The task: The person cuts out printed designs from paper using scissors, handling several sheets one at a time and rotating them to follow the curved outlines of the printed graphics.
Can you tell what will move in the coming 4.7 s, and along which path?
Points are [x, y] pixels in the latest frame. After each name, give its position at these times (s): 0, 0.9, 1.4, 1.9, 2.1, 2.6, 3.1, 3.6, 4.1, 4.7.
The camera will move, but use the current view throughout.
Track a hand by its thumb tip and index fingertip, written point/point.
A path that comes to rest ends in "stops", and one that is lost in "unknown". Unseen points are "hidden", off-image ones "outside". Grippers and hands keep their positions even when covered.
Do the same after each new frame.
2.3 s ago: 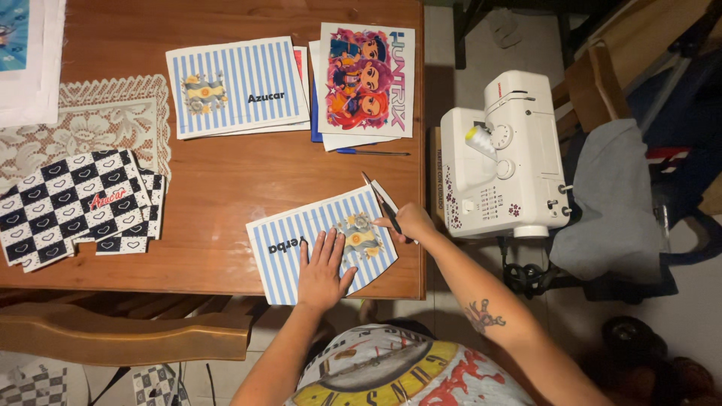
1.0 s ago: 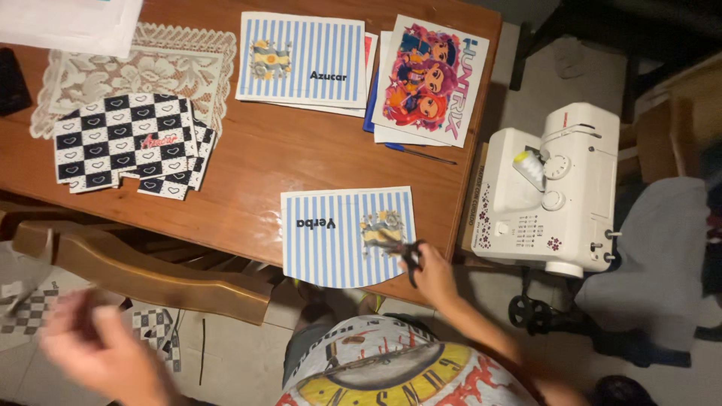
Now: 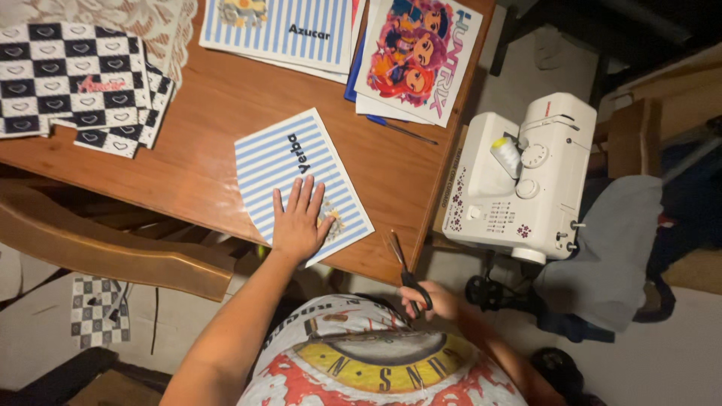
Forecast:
black-handled scissors: [406, 275] [388, 260] [387, 257] [385, 254] [383, 250] [381, 250] [378, 247] [375, 240] [372, 238] [370, 232]
blue-striped Yerba printed sheet: [302, 188] [300, 189] [303, 186] [306, 192] [309, 194] [308, 198] [309, 202] [310, 203] [311, 207] [313, 209]
left hand: [334, 219]/[322, 185] [334, 219]/[322, 186] [334, 219]/[323, 186] [336, 226]/[326, 191] [337, 228]/[327, 194] [339, 233]/[328, 198] [341, 237]/[330, 202] [343, 241]/[331, 205] [340, 226]/[330, 197] [331, 205]/[323, 176]
right hand: [400, 288]/[404, 303] [375, 274]/[390, 285] [374, 273]/[391, 284] [376, 272]/[388, 281] [369, 270]/[387, 280] [367, 265]/[384, 277] [365, 261]/[380, 273] [361, 257]/[378, 271] [361, 254]/[376, 267] [358, 246]/[370, 261]

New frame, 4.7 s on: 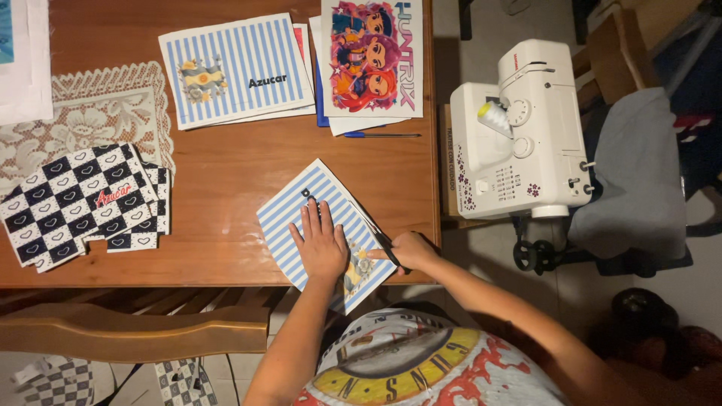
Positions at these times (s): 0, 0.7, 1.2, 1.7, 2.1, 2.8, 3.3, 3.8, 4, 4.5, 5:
black-handled scissors: [382, 240] [378, 237] [373, 231] [368, 228] [365, 226] [357, 216] [354, 213] [350, 207] [354, 207] [382, 192] [369, 243]
blue-striped Yerba printed sheet: [325, 236] [327, 239] [330, 242] [331, 242] [330, 244] [332, 244] [333, 247] [335, 247] [337, 248] [336, 247] [330, 244]
long thin white paper strip: hidden hidden [373, 224] [373, 224] [373, 224] [373, 224] [373, 224] [373, 224] [373, 224] [373, 224] [360, 257]
left hand: [340, 226]/[324, 203] [341, 230]/[326, 206] [344, 233]/[328, 209] [345, 235]/[329, 212] [345, 236]/[331, 212] [346, 239]/[332, 214] [346, 240]/[333, 216] [347, 241]/[334, 217] [347, 241]/[335, 217] [349, 236]/[336, 210] [375, 267]/[364, 238]
right hand: [376, 257]/[393, 268] [369, 251]/[390, 262] [365, 246]/[384, 254] [372, 241]/[378, 249] [365, 240]/[373, 251] [355, 233]/[367, 243] [351, 227]/[360, 238] [350, 223]/[357, 233] [356, 220]/[359, 231] [389, 216]/[396, 211] [354, 262]/[360, 253]

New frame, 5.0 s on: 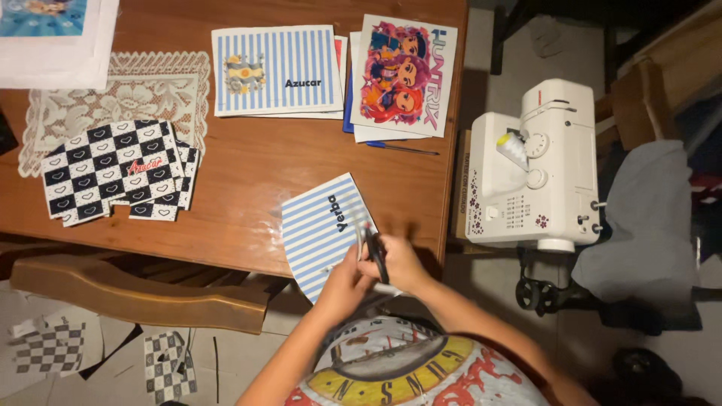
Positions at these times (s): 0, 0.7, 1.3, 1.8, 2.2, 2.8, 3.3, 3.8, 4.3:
black-handled scissors: [373, 246] [391, 241] [408, 289] [359, 283] [354, 282] [351, 278] [349, 278] [347, 277] [377, 263]
blue-striped Yerba printed sheet: [336, 241] [319, 239] [313, 226] [306, 211] [311, 213] [312, 209] [312, 209] [312, 209] [317, 216]
left hand: [376, 269]/[369, 240] [335, 321]/[340, 322] [323, 274]/[287, 273] [313, 264]/[295, 239] [322, 269]/[295, 232] [323, 265]/[295, 229] [319, 264]/[291, 228] [319, 263]/[302, 233] [310, 272]/[297, 237]
right hand: [356, 261]/[364, 255] [372, 260]/[377, 255] [410, 310]/[420, 313] [360, 309]/[369, 306] [354, 309]/[365, 306] [348, 303]/[364, 300] [346, 301]/[371, 303] [346, 302]/[370, 304] [383, 294]/[407, 290]

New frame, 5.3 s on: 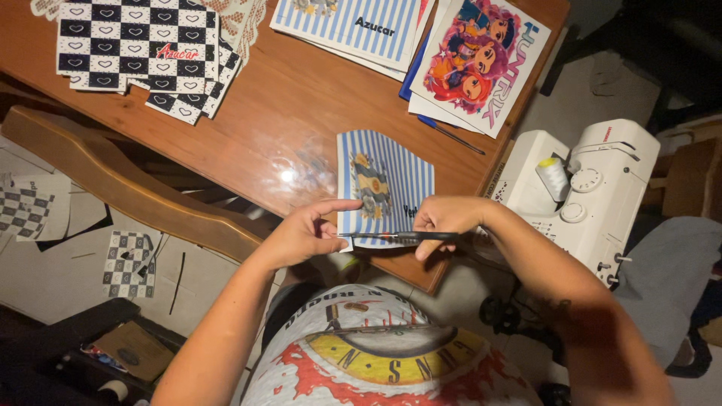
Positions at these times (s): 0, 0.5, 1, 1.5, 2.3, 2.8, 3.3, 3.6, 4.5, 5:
black-handled scissors: [404, 236] [399, 237] [397, 236] [427, 207] [407, 218] [410, 276] [392, 257] [392, 257] [391, 258] [414, 246]
blue-striped Yerba printed sheet: [384, 192] [386, 193] [389, 189] [378, 181] [354, 166] [361, 159] [369, 162] [369, 162] [367, 159] [366, 168]
left hand: [343, 245]/[354, 205] [342, 247]/[355, 210] [340, 241]/[353, 202] [48, 210]/[54, 230] [358, 224]/[348, 222] [367, 233]/[363, 200] [372, 237]/[370, 200] [372, 237]/[370, 200] [365, 232]/[361, 197] [345, 239]/[349, 210]
right hand: [417, 260]/[436, 247] [408, 263]/[436, 241] [405, 260]/[431, 242] [413, 219]/[425, 215] [391, 229]/[400, 220] [405, 292]/[414, 300] [382, 276]/[390, 285] [381, 276]/[391, 285] [378, 278]/[398, 291] [418, 270]/[441, 267]

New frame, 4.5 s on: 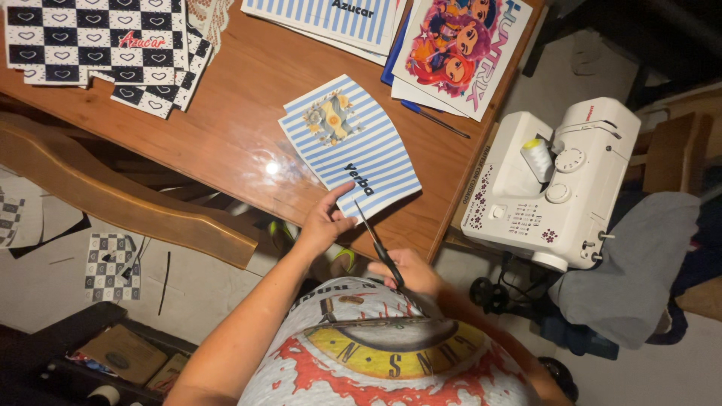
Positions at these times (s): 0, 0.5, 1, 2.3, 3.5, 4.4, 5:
black-handled scissors: [379, 248] [402, 235] [390, 233] [389, 241] [393, 187] [410, 228] [380, 237]
blue-striped Yerba printed sheet: [351, 148] [349, 157] [352, 170] [368, 179] [353, 165] [356, 166] [363, 168]
left hand: [352, 223]/[346, 187] [332, 231]/[334, 202] [330, 239]/[333, 206] [340, 251]/[347, 217] [272, 289]/[263, 288] [349, 200]/[345, 205] [358, 202]/[356, 208]
right hand: [367, 270]/[387, 281] [406, 259]/[429, 255] [399, 255]/[424, 249] [392, 263]/[413, 252] [388, 199]/[409, 183] [389, 242]/[399, 237] [367, 247]/[371, 264]

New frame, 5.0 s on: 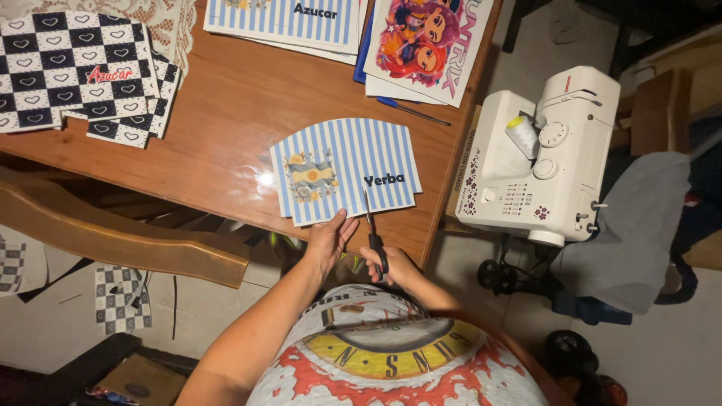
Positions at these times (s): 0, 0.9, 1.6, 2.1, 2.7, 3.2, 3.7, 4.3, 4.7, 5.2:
left hand: [346, 205]/[345, 210] [346, 208]/[344, 210] [346, 211]/[344, 214] [345, 212]/[343, 216] [336, 202]/[335, 210] [340, 206]/[337, 216] [340, 204]/[337, 215] [342, 208]/[338, 219] [335, 206]/[331, 216] [334, 206]/[322, 203]
right hand: [361, 248]/[367, 264] [360, 247]/[372, 266] [359, 248]/[372, 265] [359, 246]/[373, 265] [353, 253]/[363, 270] [348, 250]/[360, 269] [351, 253]/[366, 270] [351, 249]/[365, 267] [356, 262]/[374, 275] [383, 253]/[400, 263]

